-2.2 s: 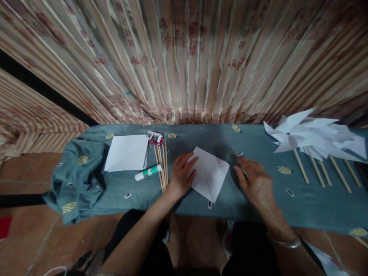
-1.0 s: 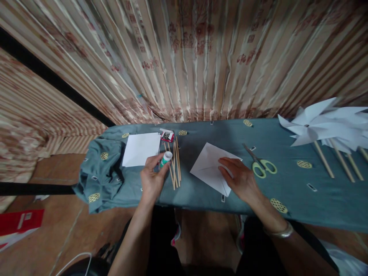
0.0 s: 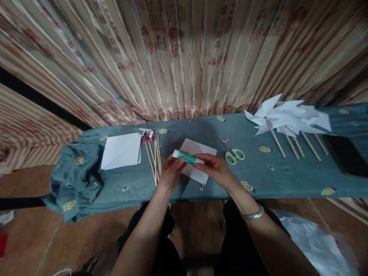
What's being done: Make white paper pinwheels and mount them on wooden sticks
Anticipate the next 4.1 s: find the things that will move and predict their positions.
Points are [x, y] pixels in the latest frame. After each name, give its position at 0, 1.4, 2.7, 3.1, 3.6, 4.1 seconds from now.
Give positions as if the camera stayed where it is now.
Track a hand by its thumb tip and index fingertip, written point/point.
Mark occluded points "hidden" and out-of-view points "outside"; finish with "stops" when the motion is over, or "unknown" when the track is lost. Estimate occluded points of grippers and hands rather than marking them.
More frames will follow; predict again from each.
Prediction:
green and white glue stick: [187, 158] [170, 159] [205, 155] [199, 155] stops
white glue stick cap: [200, 162] [172, 148] stops
left hand: [185, 157]/[183, 153] [168, 151]/[173, 156] [201, 179]/[201, 167] [204, 180]/[203, 167] stops
right hand: [194, 165]/[191, 158] [174, 151]/[171, 148] [205, 153]/[208, 150] [199, 154]/[201, 151] [197, 159]/[199, 154] [195, 158]/[199, 157]

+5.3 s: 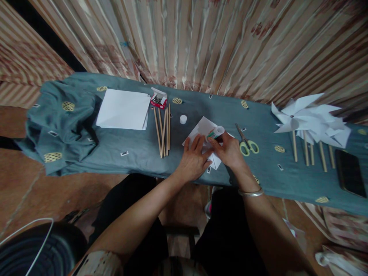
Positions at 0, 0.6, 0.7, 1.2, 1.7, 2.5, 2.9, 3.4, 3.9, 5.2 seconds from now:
green and white glue stick: [214, 133] [215, 134] [216, 134] [217, 134] [218, 135] [219, 136] [218, 138] [217, 138] [216, 137] [227, 131]
white glue stick cap: [183, 119] [183, 119] [183, 119] [183, 119] [183, 119] [183, 119] [183, 119] [183, 119] [183, 119] [192, 120]
left hand: [210, 162]/[213, 150] [210, 162]/[213, 150] [211, 162]/[213, 150] [211, 162]/[214, 149] [211, 162]/[213, 150] [211, 162]/[214, 149] [211, 162]/[214, 149] [211, 162]/[214, 149] [211, 162]/[213, 149] [192, 120]/[192, 116]
right hand: [208, 137]/[210, 136] [209, 137]/[211, 136] [209, 137]/[211, 136] [210, 136]/[213, 135] [212, 137]/[213, 137] [212, 140]/[213, 139] [212, 141]/[213, 139] [210, 142]/[213, 140] [210, 140]/[211, 138] [233, 130]/[230, 128]

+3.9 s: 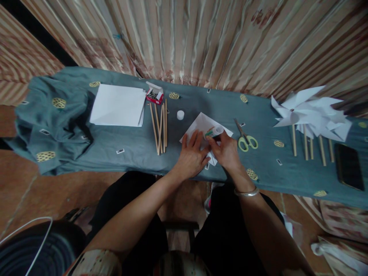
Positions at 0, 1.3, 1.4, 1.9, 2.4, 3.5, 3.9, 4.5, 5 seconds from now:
green and white glue stick: [213, 133] [223, 128] [221, 126] [212, 128] [205, 133] [143, 141] stops
white glue stick cap: [180, 115] [189, 116] [193, 119] [194, 124] [193, 129] [141, 125] [147, 130] stops
left hand: [209, 159]/[211, 146] [189, 116]/[189, 111] [192, 115]/[191, 115] [195, 120]/[193, 121] [196, 128]/[194, 121] [149, 130]/[144, 132] [151, 133]/[147, 130] [203, 157]/[205, 153] [199, 151]/[203, 148]
right hand: [207, 136]/[209, 134] [231, 125]/[227, 123] [228, 127]/[226, 122] [220, 130]/[217, 124] [212, 134]/[210, 128] [197, 143]/[190, 145] [227, 149]/[221, 142] [220, 159]/[217, 147] [224, 153]/[218, 147]

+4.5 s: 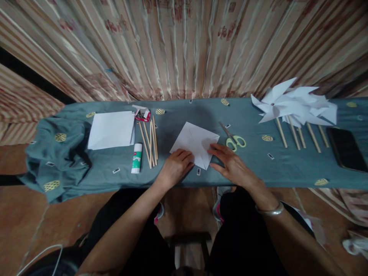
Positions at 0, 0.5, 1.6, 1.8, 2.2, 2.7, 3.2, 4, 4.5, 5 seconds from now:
right hand: [210, 164]/[206, 153] [212, 157]/[206, 152] [203, 169]/[202, 164] [202, 167]/[201, 162] [202, 165]/[196, 159] stops

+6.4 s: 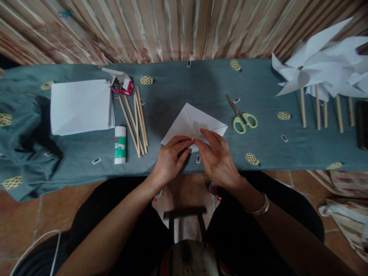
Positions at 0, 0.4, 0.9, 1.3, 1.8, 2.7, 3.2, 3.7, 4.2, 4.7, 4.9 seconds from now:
white paper square with diagonal cuts: [193, 132] [193, 132] [194, 132] [193, 132] [193, 131] [195, 140] [196, 146] [199, 144] [197, 145] stops
left hand: [190, 149]/[195, 144] [189, 149]/[194, 143] [190, 149]/[195, 145] [190, 149]/[195, 145] [191, 151]/[195, 145] [176, 154]/[185, 133] [179, 156]/[186, 132] [200, 177]/[201, 166] [193, 169]/[195, 167] [193, 170]/[196, 165] [193, 170]/[197, 162]
right hand: [202, 152]/[190, 139] [202, 152]/[190, 139] [202, 151]/[190, 140] [202, 148]/[188, 137] [201, 144]/[188, 138] [211, 126]/[207, 115] [214, 135]/[212, 123] [218, 146]/[220, 135] [215, 163]/[205, 157] [201, 159]/[201, 159] [200, 159]/[202, 150]

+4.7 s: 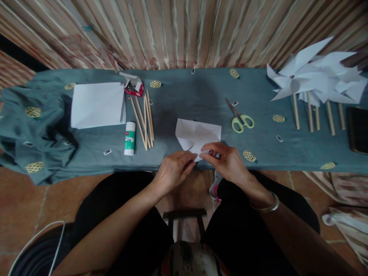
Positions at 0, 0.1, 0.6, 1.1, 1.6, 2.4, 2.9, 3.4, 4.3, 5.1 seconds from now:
left hand: [195, 163]/[198, 159] [195, 163]/[198, 156] [194, 164]/[202, 158] [194, 162]/[200, 158] [194, 162]/[200, 158] [193, 162]/[200, 158] [194, 163]/[200, 159] [193, 162]/[199, 157] [172, 140]/[179, 131] [192, 163]/[195, 162]
right hand: [202, 153]/[202, 154] [201, 153]/[203, 145] [204, 153]/[203, 157] [203, 155]/[196, 153] [204, 152]/[194, 147] [204, 150]/[191, 146] [201, 151]/[187, 143] [218, 133]/[206, 121] [211, 138]/[210, 126] [215, 149]/[206, 146]

